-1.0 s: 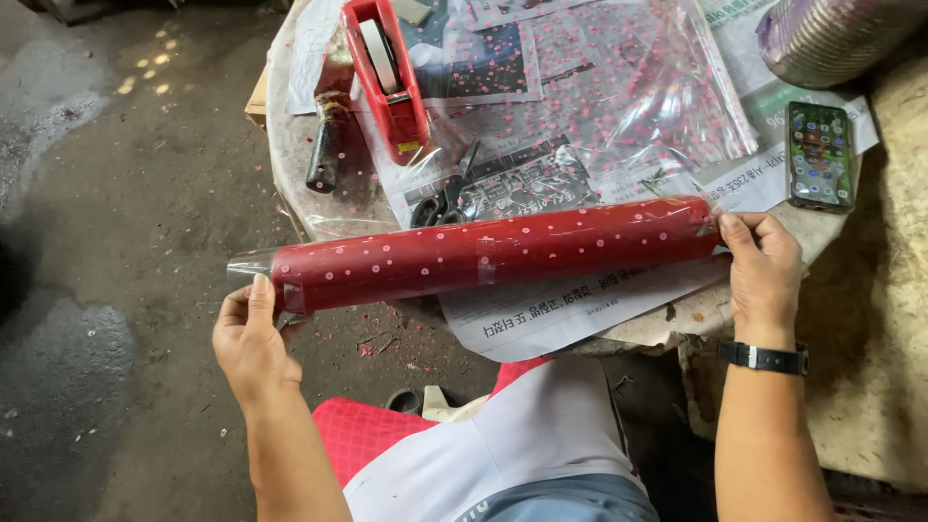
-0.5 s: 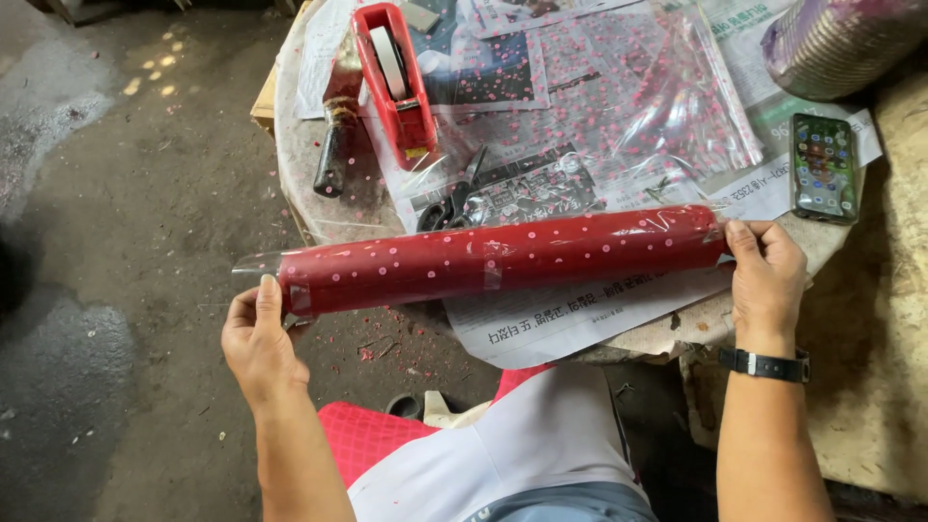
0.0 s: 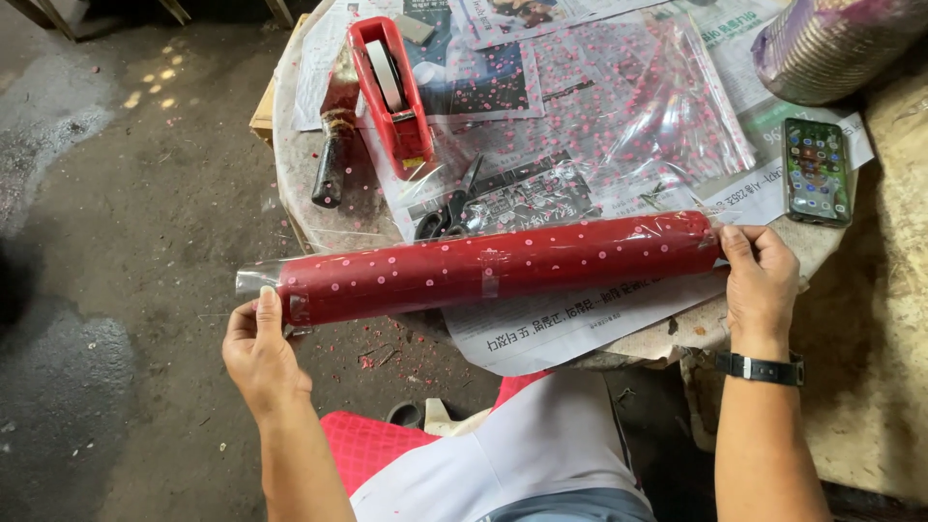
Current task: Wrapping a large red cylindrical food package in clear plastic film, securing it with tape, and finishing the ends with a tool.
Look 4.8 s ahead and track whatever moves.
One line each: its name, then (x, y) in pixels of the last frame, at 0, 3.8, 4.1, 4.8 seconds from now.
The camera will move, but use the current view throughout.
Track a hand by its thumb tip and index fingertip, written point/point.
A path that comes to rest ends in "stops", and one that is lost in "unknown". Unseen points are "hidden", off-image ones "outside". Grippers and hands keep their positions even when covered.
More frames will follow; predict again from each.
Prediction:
red cylindrical package wrapped in clear dotted film: (499, 268) (594, 248) (597, 249) (509, 280)
right hand: (728, 228)/(724, 231) (509, 290)/(490, 247) (520, 271)/(494, 239) (493, 313)/(473, 265)

